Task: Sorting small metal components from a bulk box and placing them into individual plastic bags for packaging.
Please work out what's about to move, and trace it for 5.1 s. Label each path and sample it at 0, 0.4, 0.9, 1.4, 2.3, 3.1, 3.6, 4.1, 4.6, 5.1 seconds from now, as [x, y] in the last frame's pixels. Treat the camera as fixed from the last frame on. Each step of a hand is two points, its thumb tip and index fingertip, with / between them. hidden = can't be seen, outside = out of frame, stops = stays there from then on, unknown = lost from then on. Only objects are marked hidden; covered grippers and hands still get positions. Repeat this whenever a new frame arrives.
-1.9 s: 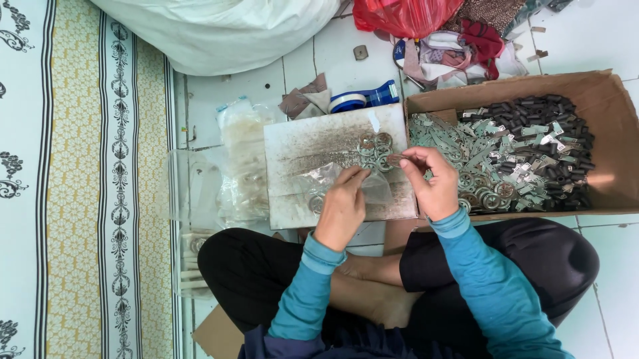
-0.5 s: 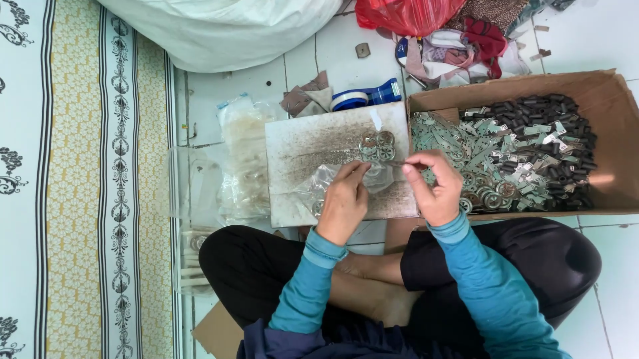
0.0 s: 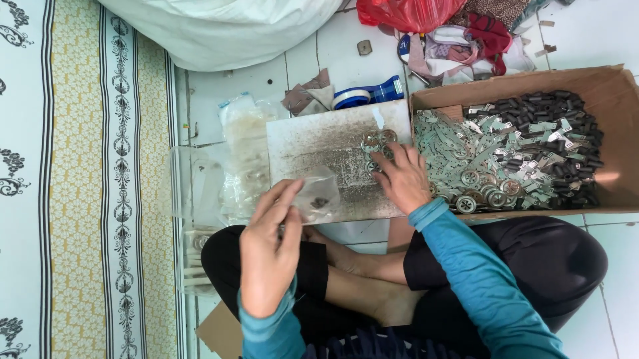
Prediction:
clear plastic bag: [315, 197] [340, 207] [331, 191] [312, 221] [372, 172] [378, 179] [338, 184] [342, 193] [366, 165] [338, 178]
round metal wheel: [387, 137] [387, 137] [387, 137] [387, 137] [387, 137] [409, 136] hidden hidden hidden hidden
round metal wheel: [371, 143] [371, 143] [371, 143] [371, 143] [371, 143] [371, 143] [371, 143] [383, 139] [399, 134] [332, 192]
left hand: [292, 213]/[299, 180] [317, 216]/[329, 188] [359, 184]/[366, 159] [276, 240]/[285, 201] [353, 179]/[362, 151] [361, 186]/[372, 158] [312, 194]/[320, 159] [317, 204]/[328, 171] [345, 167]/[353, 139] [313, 198]/[321, 162]
right hand: [375, 170]/[374, 155] [383, 167]/[387, 164] [385, 172]/[383, 166] [387, 159]/[394, 143] [405, 141]/[404, 133] [423, 137]/[426, 131] [387, 142]/[375, 127] [388, 151]/[377, 139] [405, 135]/[408, 123] [389, 143]/[388, 134]

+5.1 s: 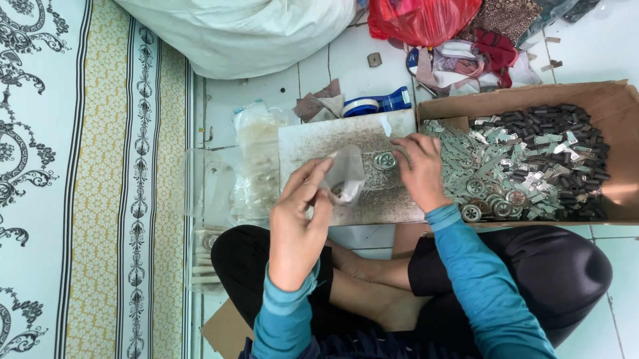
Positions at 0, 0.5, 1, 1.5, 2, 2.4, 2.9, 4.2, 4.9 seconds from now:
clear plastic bag: [345, 177] [368, 176] [356, 175] [350, 175] [352, 175] [325, 182] [315, 188] [356, 184] [363, 191]
round metal wheel: [384, 161] [384, 161] [384, 161] [384, 160] [363, 151] hidden hidden hidden hidden
left hand: [321, 196]/[330, 162] [348, 184]/[356, 155] [336, 177]/[341, 149] [327, 188]/[333, 155] [333, 179]/[336, 149] [305, 187]/[308, 154] [260, 200]/[254, 166] [289, 194]/[293, 177] [388, 186]/[389, 156]
right hand: [395, 149]/[395, 141] [401, 152]/[404, 150] [396, 142]/[396, 136] [383, 166]/[386, 153] [373, 149]/[375, 139] [348, 199]/[344, 156] [333, 194]/[335, 183] [366, 203]/[361, 197] [372, 232]/[366, 224]

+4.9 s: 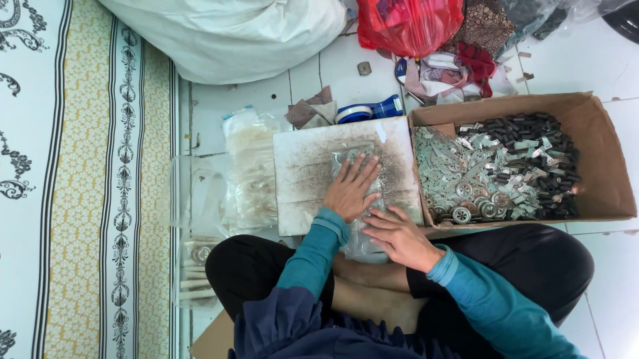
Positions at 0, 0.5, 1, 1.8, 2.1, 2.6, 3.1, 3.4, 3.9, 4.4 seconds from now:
clear plastic bag: [357, 199] [359, 190] [360, 188] [356, 190] [357, 188] [358, 186] stops
left hand: [381, 194]/[382, 165] [371, 205]/[380, 185] [363, 238]/[360, 209] [338, 197]/[342, 204] [338, 194]/[339, 196] [342, 192]/[343, 182] [371, 230]/[365, 196] [371, 234]/[365, 197] [364, 227]/[364, 210] [356, 214]/[356, 207]
right hand: [369, 240]/[363, 232] [376, 234]/[364, 226] [378, 214]/[371, 212] [364, 194]/[368, 191] [366, 194]/[374, 180] [367, 191]/[372, 189] [371, 193]/[372, 188] [373, 217]/[371, 204] [374, 228]/[372, 207] [376, 208]/[374, 203]

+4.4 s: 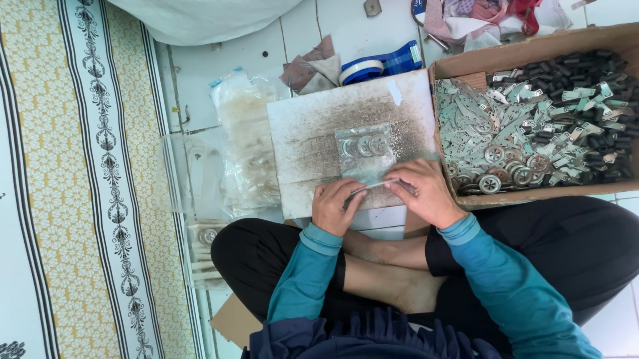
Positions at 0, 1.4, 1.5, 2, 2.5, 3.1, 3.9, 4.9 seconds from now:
left hand: [364, 193]/[364, 186] [377, 179]/[374, 169] [378, 181]/[372, 169] [370, 184]/[368, 172] [364, 181]/[361, 176] [357, 172]/[345, 178] [355, 175]/[355, 171] [349, 175]/[356, 167]
right hand: [387, 186]/[385, 181] [388, 168]/[385, 163] [390, 167]/[387, 162] [380, 183]/[382, 175] [386, 172]/[386, 170] [391, 166]/[398, 163] [393, 168]/[392, 164] [391, 161]/[390, 157]

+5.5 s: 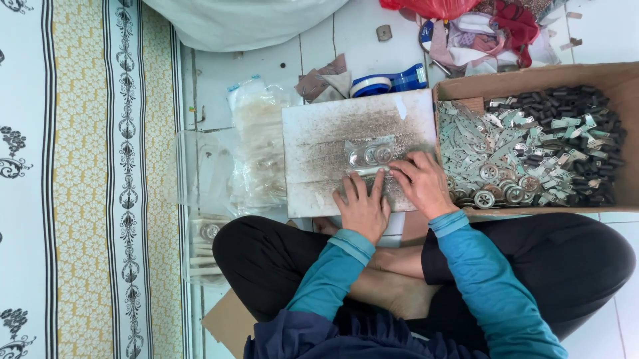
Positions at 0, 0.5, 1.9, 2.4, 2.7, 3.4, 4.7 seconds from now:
left hand: [383, 195]/[381, 169] [398, 196]/[380, 168] [402, 203]/[381, 168] stops
right hand: [392, 169]/[392, 164] [409, 135]/[406, 131] [423, 73]/[421, 76] [438, 67]/[432, 56] [432, 62]/[430, 60] [440, 58]/[445, 39] [375, 168]/[359, 144]

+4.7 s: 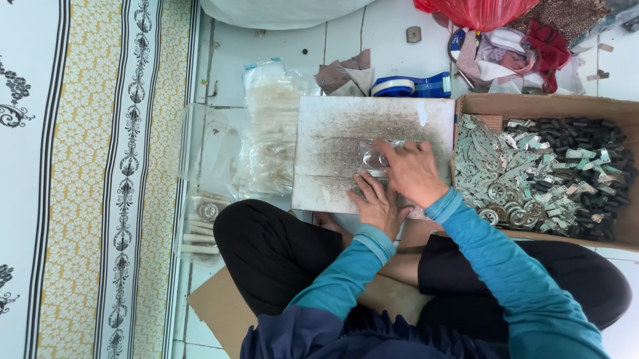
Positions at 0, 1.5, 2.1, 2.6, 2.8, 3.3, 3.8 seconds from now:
clear plastic bag: [381, 159] [340, 182] [142, 240] [194, 220] [192, 221] [173, 231] hidden
left hand: [410, 209]/[389, 176] [344, 167]/[351, 161] [174, 214]/[177, 209] [215, 201]/[215, 200] [213, 198]/[211, 199] [249, 172]/[247, 172] [434, 172]/[442, 171]
right hand: [389, 172]/[378, 145] [376, 178]/[376, 175] [184, 220]/[175, 212] [209, 214]/[206, 215] [199, 206]/[198, 208] [233, 169]/[223, 164] [502, 154]/[500, 148]

